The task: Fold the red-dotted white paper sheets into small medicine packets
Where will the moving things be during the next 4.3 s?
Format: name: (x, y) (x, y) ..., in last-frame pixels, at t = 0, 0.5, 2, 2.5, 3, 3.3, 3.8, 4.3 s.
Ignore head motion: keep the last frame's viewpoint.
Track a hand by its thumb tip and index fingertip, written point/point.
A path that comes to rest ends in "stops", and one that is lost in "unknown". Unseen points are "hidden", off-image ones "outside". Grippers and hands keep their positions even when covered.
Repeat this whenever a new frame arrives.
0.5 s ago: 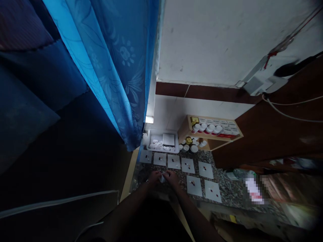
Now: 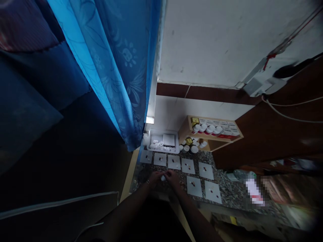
white paper medicine wrapper: (163, 178) (163, 179) (165, 174) (163, 171) (165, 172) (162, 176) stops
right hand: (165, 173)/(165, 175) (166, 177)/(164, 178) (168, 173)/(167, 170) (163, 175)/(162, 175) (164, 172)/(165, 167) (164, 173)/(163, 174) (166, 177)/(162, 176) (165, 180)/(163, 176)

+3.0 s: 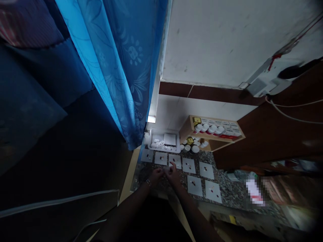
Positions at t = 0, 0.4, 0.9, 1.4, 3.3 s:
white paper medicine wrapper: (166, 171) (163, 175) (162, 175) (163, 175) (163, 178)
right hand: (165, 171)/(166, 166) (165, 172)/(164, 173) (167, 177)/(163, 175) (166, 179)/(164, 175) (164, 179)/(164, 172)

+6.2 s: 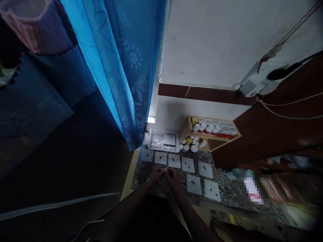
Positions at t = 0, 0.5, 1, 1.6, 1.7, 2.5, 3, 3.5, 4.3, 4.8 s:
white paper medicine wrapper: (165, 171) (165, 171) (167, 174) (164, 173) (164, 172) (166, 170) (164, 169) (164, 170) (166, 168) (167, 165)
left hand: (167, 171)/(163, 176) (166, 172)/(162, 176) (163, 175)/(165, 176) (161, 174)/(162, 177) (161, 174)/(162, 176) (164, 173)/(165, 173) (163, 172)/(162, 173) (162, 173)/(163, 173) (166, 170)/(164, 171) (166, 163)/(161, 158)
right hand: (166, 172)/(167, 170) (166, 174)/(167, 176) (168, 176)/(167, 176) (167, 174)/(165, 177) (167, 173)/(166, 176) (166, 171)/(165, 173) (166, 173)/(163, 171) (166, 172)/(165, 173) (167, 171)/(167, 172) (168, 165)/(172, 159)

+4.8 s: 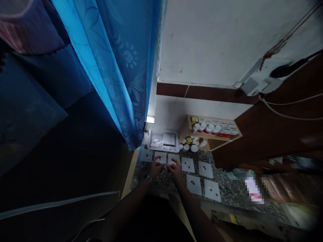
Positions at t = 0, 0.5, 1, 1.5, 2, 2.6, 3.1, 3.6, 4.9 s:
white paper medicine wrapper: (166, 165) (166, 165) (167, 159) (163, 143) hidden hidden hidden hidden hidden
white paper medicine wrapper: (174, 160) (174, 160) (174, 160) (174, 160) (174, 160) (167, 178) stops
left hand: (165, 164)/(161, 159) (165, 166)/(162, 161) (161, 164)/(158, 160) (159, 166)/(158, 166) (157, 171)/(157, 171) (162, 191)/(166, 183) (162, 196)/(166, 187) (163, 196)/(166, 187) (165, 190)/(164, 189)
right hand: (168, 166)/(171, 160) (165, 167)/(168, 160) (166, 160)/(167, 158) (165, 145)/(163, 144) (172, 170)/(170, 165) (170, 192)/(166, 188) (170, 183)/(167, 177) (168, 180)/(164, 179) (173, 189)/(168, 180)

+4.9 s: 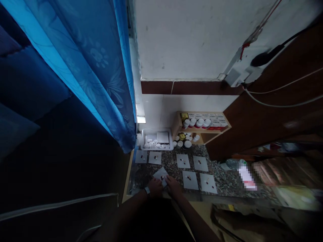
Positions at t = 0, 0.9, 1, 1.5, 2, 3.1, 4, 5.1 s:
left hand: (162, 190)/(161, 189) (163, 189)/(161, 181) (163, 189)/(161, 182) (159, 179)/(159, 181) (158, 174)/(159, 175) (161, 186)/(164, 180) (165, 189)/(166, 189) (159, 177)/(159, 173)
right hand: (170, 187)/(164, 179) (170, 188)/(164, 179) (169, 188)/(164, 179) (168, 182)/(165, 181) (167, 176)/(168, 178) (169, 184)/(164, 179) (166, 181)/(164, 178) (165, 178)/(164, 179)

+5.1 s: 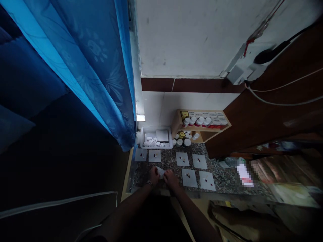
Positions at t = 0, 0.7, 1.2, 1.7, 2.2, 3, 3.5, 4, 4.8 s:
left hand: (158, 176)/(158, 171) (159, 174)/(160, 176) (159, 183)/(161, 180) (157, 175)/(158, 174) (157, 173)/(158, 174) (158, 174)/(159, 176) (157, 183)/(161, 179) (158, 180)/(160, 173) (160, 186)/(160, 175)
right hand: (164, 176)/(164, 177) (165, 177)/(164, 176) (166, 177)/(164, 175) (165, 177)/(163, 171) (164, 178)/(161, 175) (164, 180)/(161, 176) (164, 182)/(161, 178) (165, 182)/(161, 177) (165, 173)/(165, 170)

